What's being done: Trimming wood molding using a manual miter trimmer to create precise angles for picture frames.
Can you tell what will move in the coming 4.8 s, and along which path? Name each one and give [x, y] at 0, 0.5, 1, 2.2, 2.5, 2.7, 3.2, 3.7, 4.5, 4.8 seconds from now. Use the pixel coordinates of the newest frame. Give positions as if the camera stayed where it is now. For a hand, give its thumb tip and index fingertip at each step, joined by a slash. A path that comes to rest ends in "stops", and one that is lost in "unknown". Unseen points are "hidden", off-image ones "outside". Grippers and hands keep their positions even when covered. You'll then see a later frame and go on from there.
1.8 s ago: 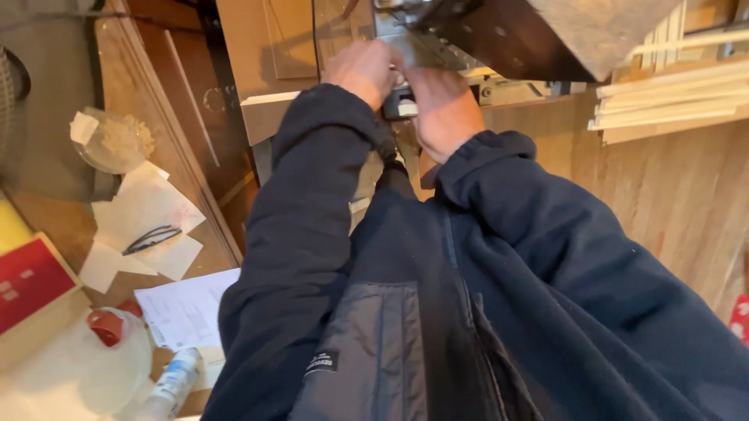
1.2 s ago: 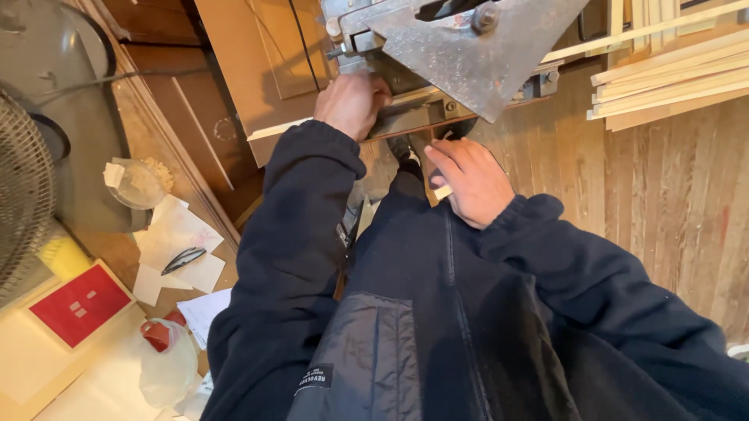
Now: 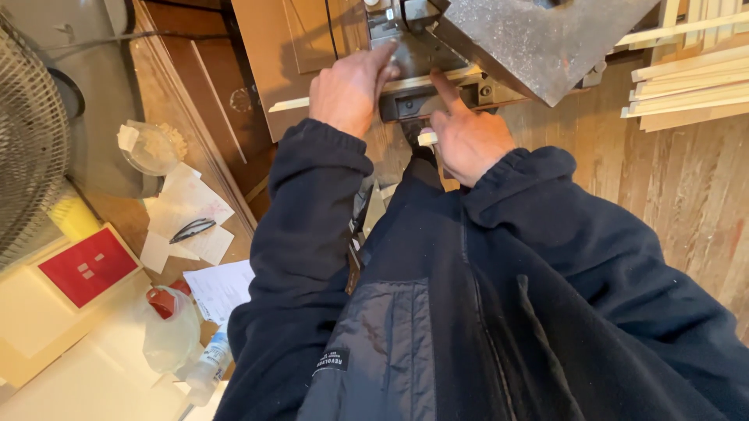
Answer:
long pale wood molding strip: [454, 75] [456, 74] [457, 74] [453, 71] [449, 71] [448, 71] [450, 70] [449, 72] [415, 95] [430, 99]
left hand: [389, 71]/[390, 48] [393, 68]/[396, 51] [410, 66]/[408, 60] [406, 76]/[405, 73] [407, 77]/[406, 72] [406, 77]/[405, 72] [406, 78]/[406, 72] [404, 80]/[409, 73] [370, 95]/[364, 82] [249, 149]/[240, 139]
right hand: [446, 143]/[450, 131] [439, 140]/[443, 129] [440, 137]/[443, 129] [438, 132]/[445, 129] [438, 133]/[446, 131] [438, 134]/[447, 133] [429, 138]/[444, 133] [436, 138]/[444, 130] [439, 142]/[435, 124] [443, 146]/[439, 132]

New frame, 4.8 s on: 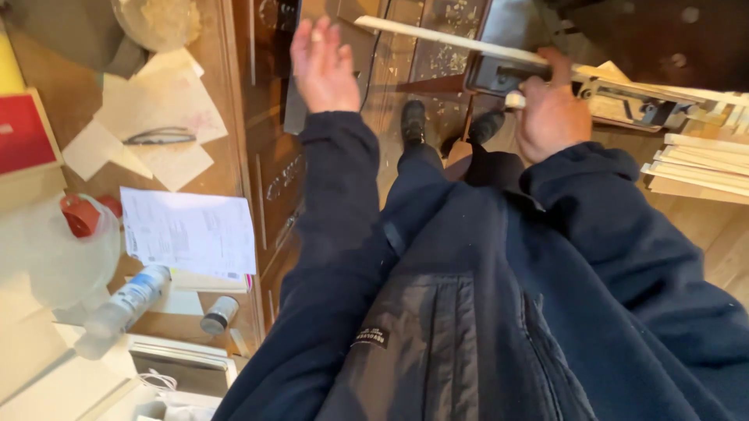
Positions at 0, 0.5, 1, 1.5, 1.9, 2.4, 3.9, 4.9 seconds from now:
long pale wood molding strip: [532, 58] [527, 76] [532, 71] [582, 83] [583, 68] [584, 65] [565, 67] [554, 70]
short pale wood offcut: [515, 102] [512, 109] [513, 106] [518, 110] [513, 106] hidden outside [743, 120]
left hand: [317, 38]/[308, 25] [361, 45]/[352, 26] [362, 41]/[359, 22] [418, 63]/[432, 60] [528, 52]/[526, 48] [532, 50]/[530, 46] [537, 54]/[539, 48] [536, 56]/[538, 47]
right hand: [522, 115]/[524, 99] [511, 119]/[523, 108] [512, 114]/[523, 104] [529, 118]/[532, 105] [531, 115]/[532, 102] [709, 129]/[685, 143] outside/[718, 114] [736, 98]/[707, 113]

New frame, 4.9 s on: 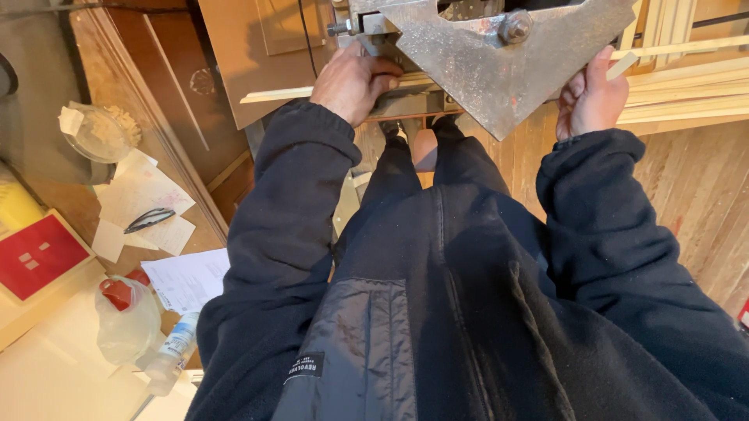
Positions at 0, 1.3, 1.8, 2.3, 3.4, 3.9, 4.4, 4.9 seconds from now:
long pale wood molding strip: [424, 78] [406, 84] [401, 87] [404, 83] [399, 85] [397, 85] [400, 84] [423, 83]
right hand: [608, 46]/[589, 66] [537, 60]/[530, 43] [527, 74]/[530, 55] [530, 74]/[529, 54] [525, 77]/[521, 58] [528, 78]/[518, 62] [526, 80]/[514, 67] [519, 57]/[541, 33]

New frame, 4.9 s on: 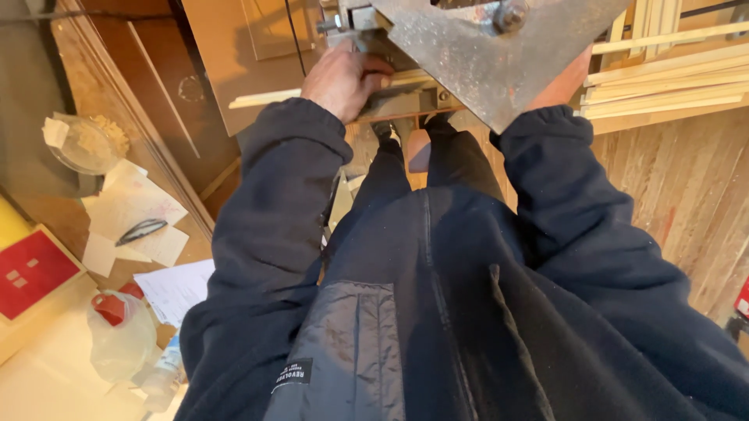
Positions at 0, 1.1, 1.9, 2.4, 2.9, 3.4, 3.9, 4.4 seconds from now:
long pale wood molding strip: [417, 77] [410, 80] [413, 82] [399, 85] [393, 93] [402, 86] [402, 86] [415, 87]
right hand: [511, 48]/[531, 22] [528, 43]/[534, 41] [516, 43]/[519, 45] [520, 41]/[520, 54] [521, 39]/[519, 55] [513, 48]/[514, 57] [507, 40]/[516, 47] [510, 50]/[517, 54]

